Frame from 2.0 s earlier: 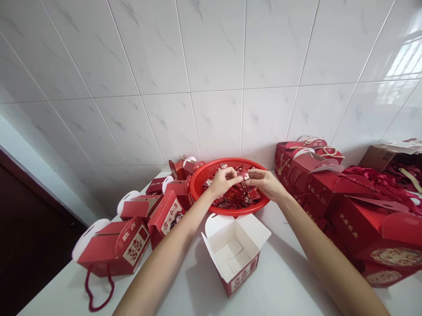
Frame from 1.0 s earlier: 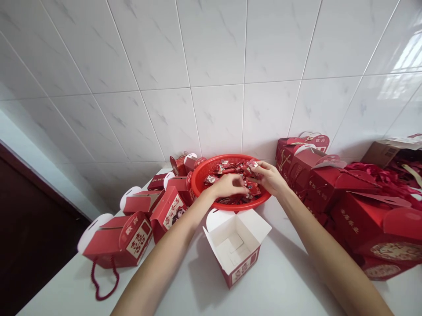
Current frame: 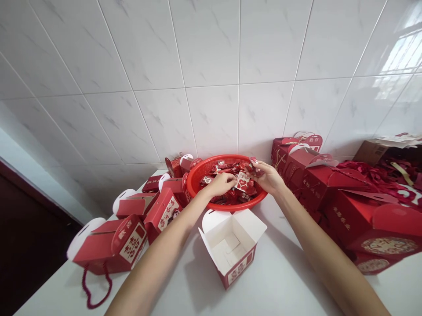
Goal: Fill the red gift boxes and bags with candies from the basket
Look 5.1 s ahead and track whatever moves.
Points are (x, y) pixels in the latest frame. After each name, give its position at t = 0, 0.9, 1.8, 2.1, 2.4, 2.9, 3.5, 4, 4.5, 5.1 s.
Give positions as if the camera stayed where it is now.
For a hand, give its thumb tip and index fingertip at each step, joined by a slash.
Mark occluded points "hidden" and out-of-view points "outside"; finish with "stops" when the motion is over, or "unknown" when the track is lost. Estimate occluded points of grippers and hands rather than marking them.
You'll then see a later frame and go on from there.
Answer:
handful of red wrapped candies: (251, 168) (248, 168) (251, 166) (233, 195) (228, 262) stops
left hand: (237, 183)/(237, 188) (234, 171)/(236, 163) (232, 185)/(241, 184) (229, 182)/(234, 180) (215, 191)/(221, 188) (219, 194)/(223, 195) (216, 186)/(223, 184) (230, 199)/(236, 202) (230, 178)/(234, 180) (207, 240)/(214, 221)
right hand: (251, 164)/(254, 162) (251, 164)/(253, 163) (254, 161)/(256, 160) (237, 200)/(231, 194) (238, 214)/(230, 212) (243, 194)/(239, 192) (244, 190)/(241, 188) (245, 188)/(242, 187) (246, 185)/(242, 184) (255, 233)/(258, 226)

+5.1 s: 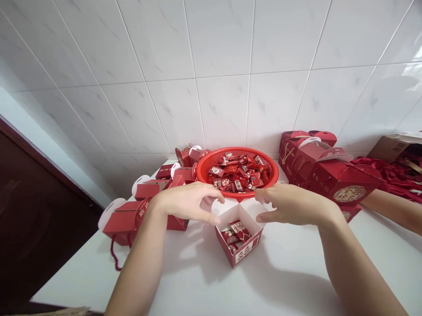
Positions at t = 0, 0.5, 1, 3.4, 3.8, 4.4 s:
red gift box with white lining and label: (239, 233) (244, 237) (250, 242) (338, 172) stops
red gift bag with wedding couple picture: (177, 186) (177, 186) (177, 186) (177, 186) (177, 186) (175, 211)
left hand: (217, 221)/(222, 206) (230, 231)/(233, 229) (238, 231)/(240, 222) (251, 200)/(251, 203) (244, 203)/(249, 201) (173, 194)/(186, 187)
right hand: (260, 217)/(264, 212) (267, 232)/(264, 221) (263, 252)/(254, 232) unknown

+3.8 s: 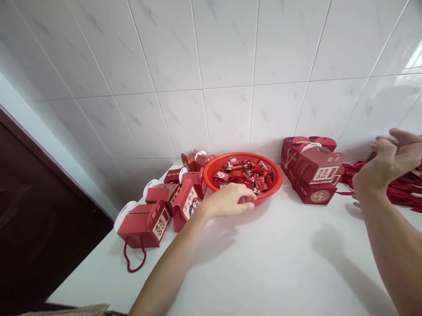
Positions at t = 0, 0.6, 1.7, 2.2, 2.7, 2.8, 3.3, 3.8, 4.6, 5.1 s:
red gift bag with wedding couple picture: (187, 205) (188, 212) (235, 230) (237, 236) stops
handful of red and white wrapped candies: hidden hidden hidden hidden hidden hidden (245, 187) (251, 169) (258, 164) (261, 161)
left hand: (252, 204)/(257, 203) (184, 195)/(196, 190) (233, 207)/(233, 206) (232, 180)/(234, 181) (239, 201)/(243, 201) (239, 201)/(244, 201) (240, 200)/(245, 202) (238, 200)/(240, 204) (251, 182)/(241, 185) (239, 175)/(243, 177)
right hand: (311, 160)/(312, 153) (235, 190)/(229, 185) (247, 181)/(254, 188) (247, 184)/(247, 185) (247, 192)/(241, 192) (246, 192)/(241, 194) (248, 189)/(245, 193) (251, 172)/(253, 168) (257, 163)/(260, 166) (261, 158)/(262, 162)

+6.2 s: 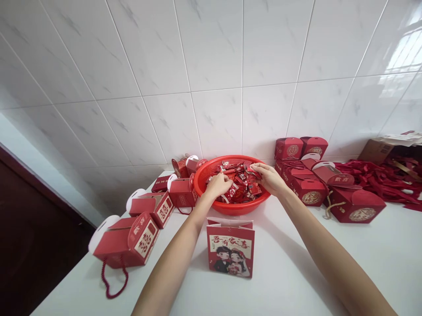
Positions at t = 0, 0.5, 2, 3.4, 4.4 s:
red gift bag with wedding couple picture: (230, 249) (230, 249) (239, 222) (245, 228) (244, 226)
handful of red and white wrapped candies: (253, 171) (250, 171) (243, 181) (238, 230) hidden
left hand: (228, 183)/(228, 189) (236, 174)/(237, 178) (233, 218)/(236, 205) (238, 246)/(250, 227) (219, 201)/(226, 191)
right hand: (250, 167)/(251, 168) (249, 168)/(250, 170) (246, 177)/(244, 175) (256, 178)/(254, 181) (244, 191)/(244, 192)

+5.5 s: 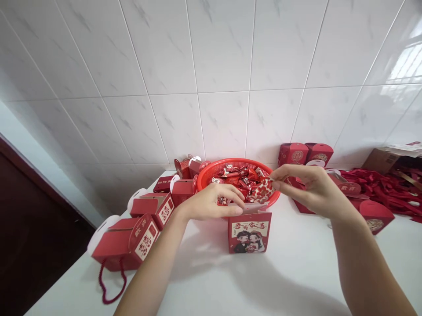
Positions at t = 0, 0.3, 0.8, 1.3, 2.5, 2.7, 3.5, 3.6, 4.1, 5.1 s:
red gift bag with wedding couple picture: (249, 230) (249, 232) (248, 230) (248, 231) (322, 219) (345, 221) stops
red gift box with twine handles: (152, 208) (152, 208) (152, 208) (152, 208) (152, 208) (152, 208) (152, 208) (152, 208) (160, 213) (266, 239)
red and white patterned candy packet: (263, 190) (253, 202) hidden hidden hidden hidden hidden hidden hidden hidden
left hand: (243, 209)/(246, 208) (243, 215)/(249, 203) (236, 215)/(250, 197) (232, 215)/(238, 216) (244, 199)/(242, 202) (245, 201)/(242, 202) (239, 201)/(238, 199) (228, 195)/(227, 192) (173, 200)/(178, 190) (296, 285)/(286, 281)
right hand: (270, 182)/(268, 184) (260, 193)/(257, 201) (261, 213)/(256, 204) (262, 210)/(274, 215) (339, 196)/(342, 202) (364, 205)/(369, 209) (282, 237)/(275, 232) (270, 253)/(260, 249) (268, 255)/(261, 258) (285, 224)/(278, 222)

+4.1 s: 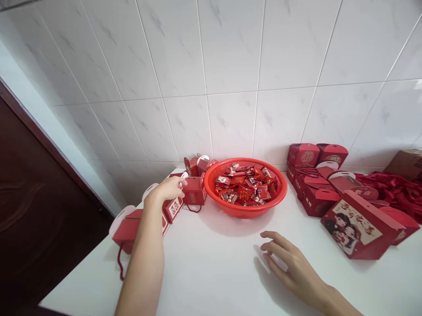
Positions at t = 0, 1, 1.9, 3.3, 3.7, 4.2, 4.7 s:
red gift box with twine handles: (170, 206) (267, 236) (248, 238) (248, 244) stops
small dark red wrapped candy: hidden hidden hidden hidden hidden (247, 183) (251, 171)
left hand: (182, 195)/(186, 186) (293, 281)/(283, 277) (240, 222)/(242, 218) (238, 203)/(242, 196) (252, 208)/(256, 201) (243, 189)/(251, 183) (246, 177)/(251, 169)
right hand: (269, 252)/(262, 255) (287, 224)/(281, 222) (265, 234)/(270, 235) (258, 171)/(263, 175) (264, 165)/(267, 170) (264, 164)/(268, 168) (256, 171)/(260, 172)

